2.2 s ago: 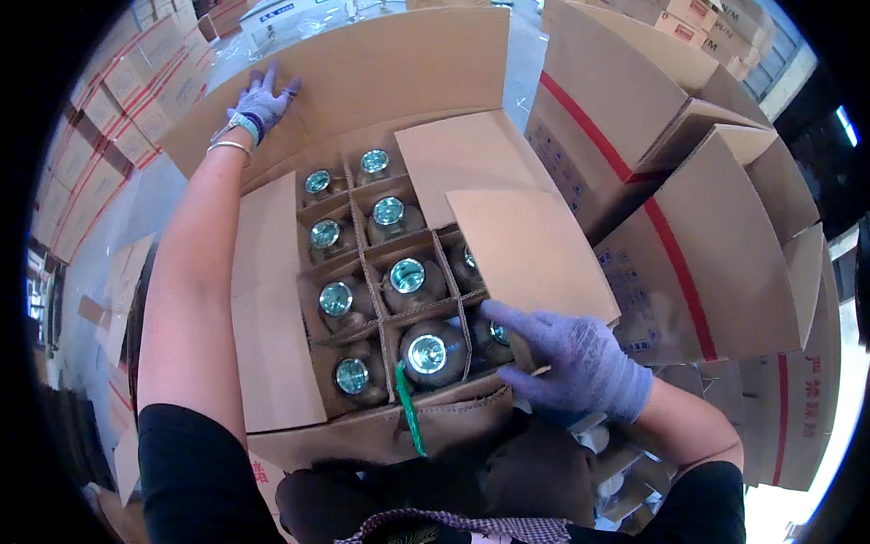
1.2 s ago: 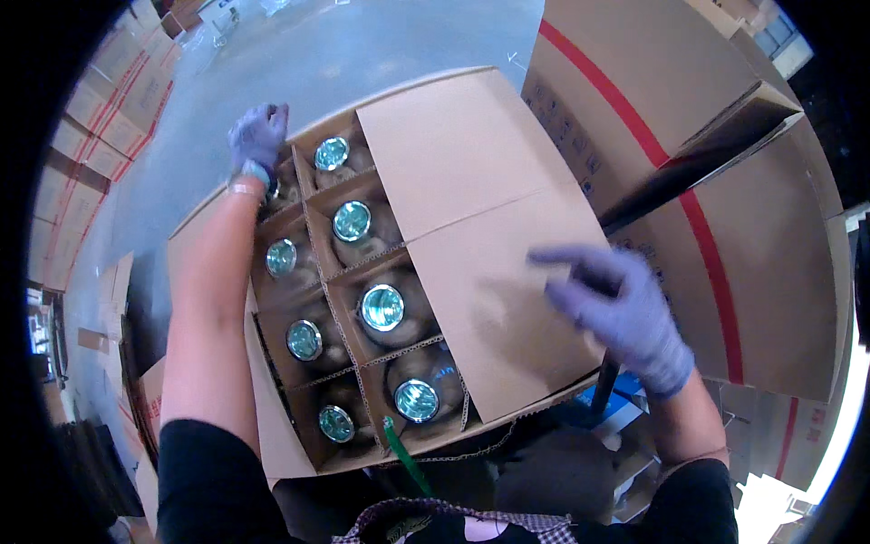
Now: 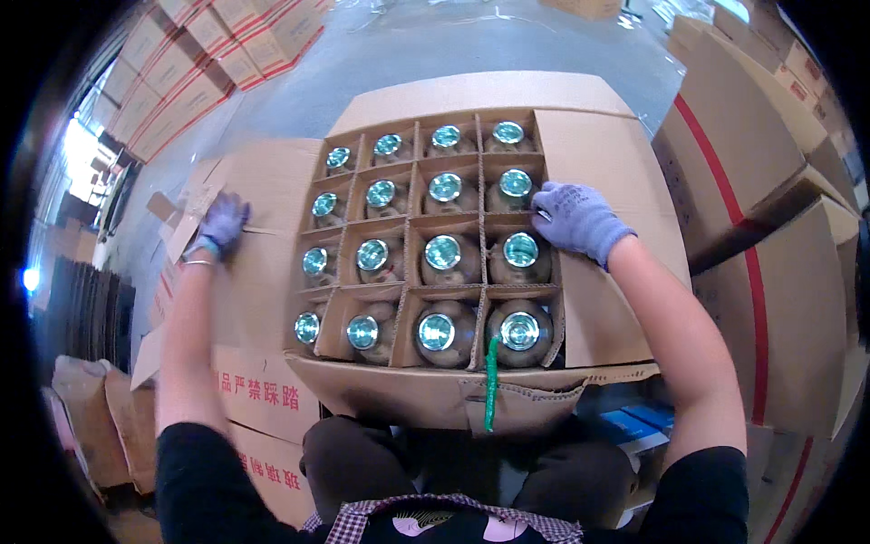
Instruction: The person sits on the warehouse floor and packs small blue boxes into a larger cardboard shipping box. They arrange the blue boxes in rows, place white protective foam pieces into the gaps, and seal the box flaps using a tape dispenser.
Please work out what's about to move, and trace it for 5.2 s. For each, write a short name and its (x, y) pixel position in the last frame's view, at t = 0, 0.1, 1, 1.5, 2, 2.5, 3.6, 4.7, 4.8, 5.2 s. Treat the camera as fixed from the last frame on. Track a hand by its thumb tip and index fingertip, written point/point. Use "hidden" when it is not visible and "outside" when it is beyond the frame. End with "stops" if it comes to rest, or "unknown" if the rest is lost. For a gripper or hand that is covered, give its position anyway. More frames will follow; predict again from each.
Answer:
divided carton of glass jars: (462, 245) (484, 234) (523, 248) (506, 252) (519, 246) (535, 234) (514, 245) (543, 240) (545, 239) (517, 246)
black and yellow utility knife: hidden hidden (758, 215) (751, 217) hidden hidden (718, 284) (740, 299) (741, 301) (707, 277)
left hand: (247, 225)/(242, 203) (302, 220)/(291, 210) (331, 236)/(318, 231) (312, 240)/(299, 237) (469, 183)/(469, 159) (692, 126)/(689, 86) (296, 254)/(313, 252) (376, 232)/(375, 205) (370, 230)/(373, 205) (327, 270)/(331, 255)
right hand: (542, 220)/(542, 210) (564, 225)/(567, 215) (716, 162)/(722, 159) (703, 161)/(688, 146) (777, 216)/(777, 189) (721, 274)/(720, 252) (677, 241)/(670, 235) (717, 262)/(715, 254) (717, 263)/(715, 256) (684, 238)/(679, 235)

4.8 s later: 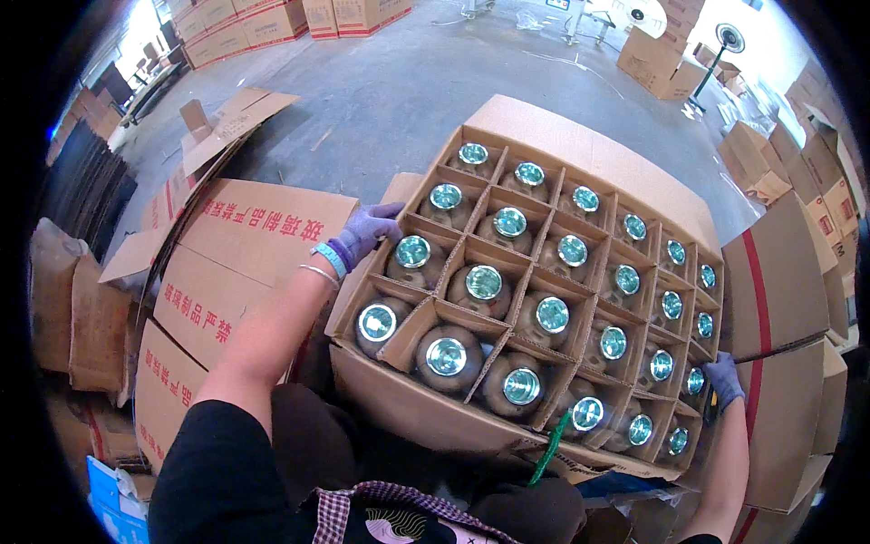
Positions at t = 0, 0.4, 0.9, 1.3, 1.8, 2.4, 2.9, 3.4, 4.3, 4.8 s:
divided carton of glass jars: (557, 296) (526, 294) (531, 292) (530, 287) (545, 271) stops
black and yellow utility knife: (712, 400) (692, 374) (686, 426) (660, 447) (661, 476) outside (252, 527) (295, 516) (263, 507) (259, 503)
left hand: (398, 234)/(406, 207) (334, 259)/(341, 243) (302, 291)/(311, 294) (313, 296)/(312, 299) (407, 383)/(397, 339) outside (254, 538)/(248, 507) (304, 523)/(285, 497) (300, 541)/(257, 521) (298, 541)/(256, 521)
right hand: (702, 363)/(701, 355) (684, 336)/(679, 330) (689, 383)/(690, 380) (668, 407)/(669, 402) (716, 431)/(716, 409) outside outside/(274, 528) (285, 512)/(286, 509) (269, 516)/(273, 505) (266, 510)/(269, 502)

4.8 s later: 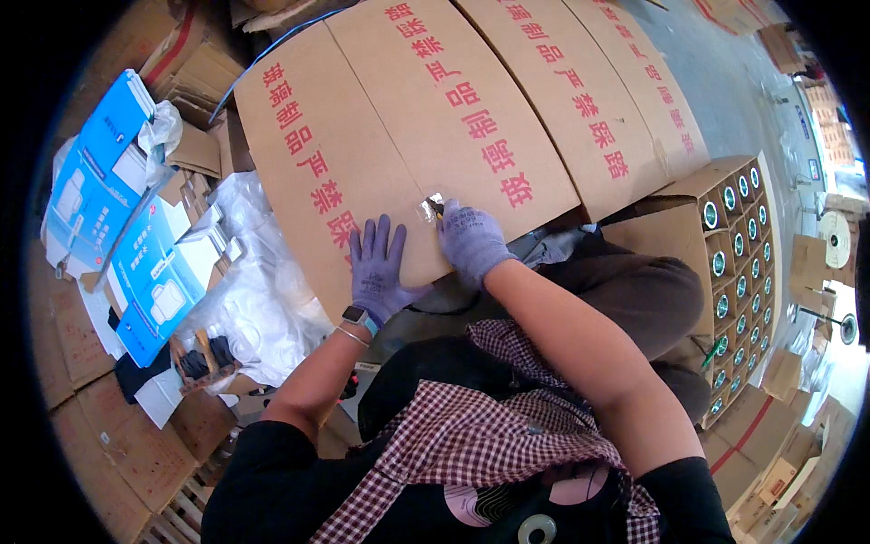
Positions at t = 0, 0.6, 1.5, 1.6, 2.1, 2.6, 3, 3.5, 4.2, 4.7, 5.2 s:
black and yellow utility knife: (438, 212) (488, 289) (454, 277) (465, 266) (683, 203) (649, 144) (647, 146) (665, 147) (688, 150) (687, 141) (639, 111)
left hand: (425, 283)/(400, 227) (423, 282)/(398, 225) (419, 282)/(396, 226) (419, 281)/(397, 226) (495, 212)/(476, 175) (606, 219)/(618, 170) (608, 217)/(618, 169) (638, 183)/(646, 147) (676, 174)/(651, 164) (663, 176)/(650, 160) (639, 174)/(633, 138)
right hand: (448, 225)/(451, 220) (494, 295)/(495, 277) (453, 286)/(464, 273) (472, 268)/(476, 258) (677, 208)/(672, 213) (657, 154)/(655, 153) (654, 158)/(651, 157) (667, 183)/(664, 176) (693, 155)/(690, 154) (689, 150)/(690, 146) (628, 133)/(646, 110)

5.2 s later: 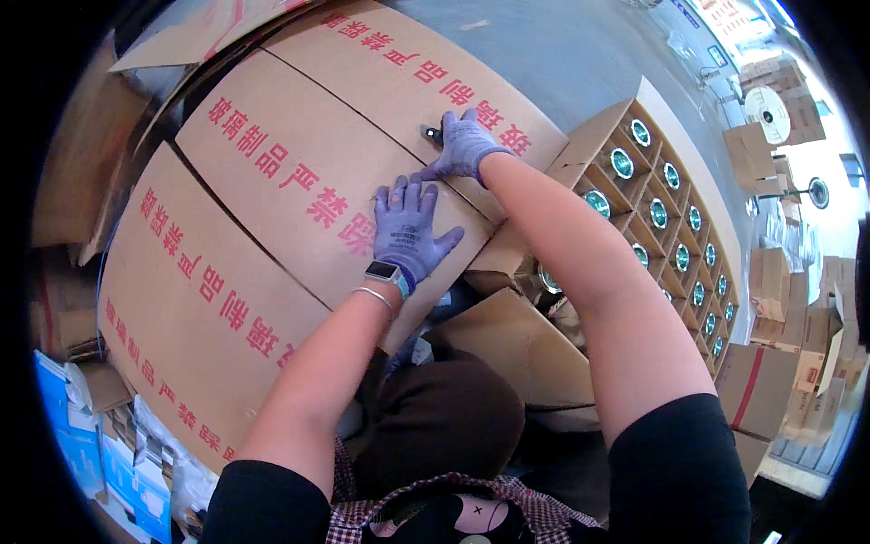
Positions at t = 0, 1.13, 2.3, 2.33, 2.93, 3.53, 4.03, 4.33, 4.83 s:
black and yellow utility knife: (434, 135) (430, 122) (461, 162) (463, 162) (440, 164) (435, 164) (437, 160) (424, 157) hidden
red-lettered carton of wrapped jars: (367, 150) (341, 160) (358, 140) (362, 136) (373, 138) (382, 169) (395, 135) (387, 141) (376, 144)
left hand: (456, 230)/(428, 186) (457, 227)/(429, 185) (423, 202)/(401, 159) (413, 199)/(389, 155) (276, 60)/(271, 32) (298, 24)/(285, 16) (371, 131)/(369, 108) (363, 133)/(363, 126) (371, 130)/(372, 116)
right hand: (425, 178)/(447, 125) (449, 146)/(437, 114) (469, 203)/(467, 155) (469, 202)/(468, 154) (447, 200)/(434, 133) (447, 198)/(435, 135) (445, 197)/(436, 132) (440, 179)/(429, 135) (491, 71)/(479, 44)

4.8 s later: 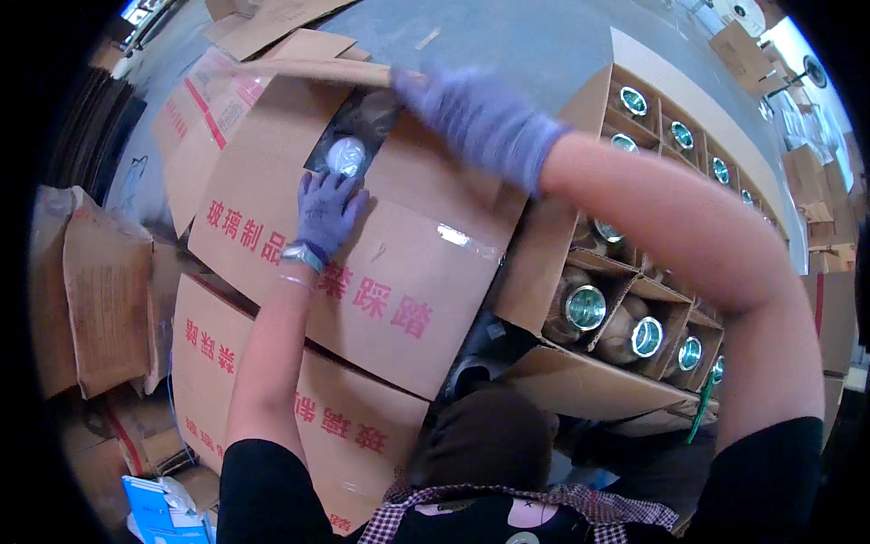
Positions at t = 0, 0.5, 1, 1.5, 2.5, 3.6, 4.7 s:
black and yellow utility knife: hidden hidden hidden hidden (460, 14) (521, 129) (520, 246)
red-lettered carton of wrapped jars: (360, 218) (349, 217) (358, 204) (358, 172) (413, 93) (408, 40) (419, 132)
left hand: (358, 193)/(354, 178) (191, 394)/(176, 361) (268, 429)/(264, 425) (232, 363)/(228, 361) (397, 160)/(370, 134) (272, 93)/(278, 40) (484, 291)/(483, 254)
right hand: (439, 99)/(413, 76) (547, 110)/(545, 101) (545, 112)/(544, 112) (532, 90)/(529, 58) (449, 24)/(424, 14) (507, 103)/(495, 48) (504, 200)/(504, 160)

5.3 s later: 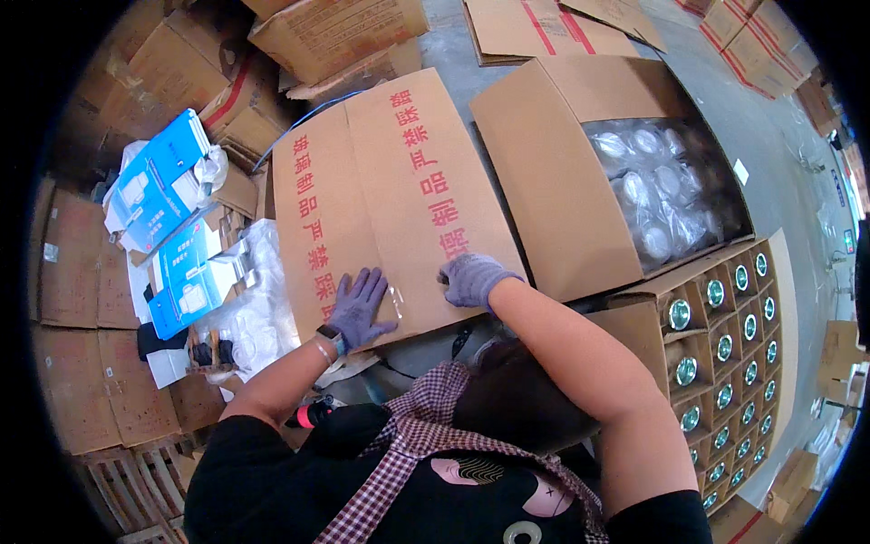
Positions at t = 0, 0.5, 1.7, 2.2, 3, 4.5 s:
black and yellow utility knife: (443, 277) (425, 330) (525, 200) hidden hidden hidden
red-lettered carton of wrapped jars: (381, 204) (403, 206) (393, 214) (464, 205) (495, 202) (497, 195)
left hand: (392, 327)/(381, 282) (392, 222)/(383, 215) (260, 294)/(247, 265) (319, 270)/(326, 253) (368, 279)/(370, 273) (396, 286)/(377, 281)
right hand: (453, 290)/(451, 283) (429, 343)/(428, 331) (527, 224)/(527, 211) (661, 228)/(666, 205) (695, 239)/(694, 219) (672, 250)/(682, 237)

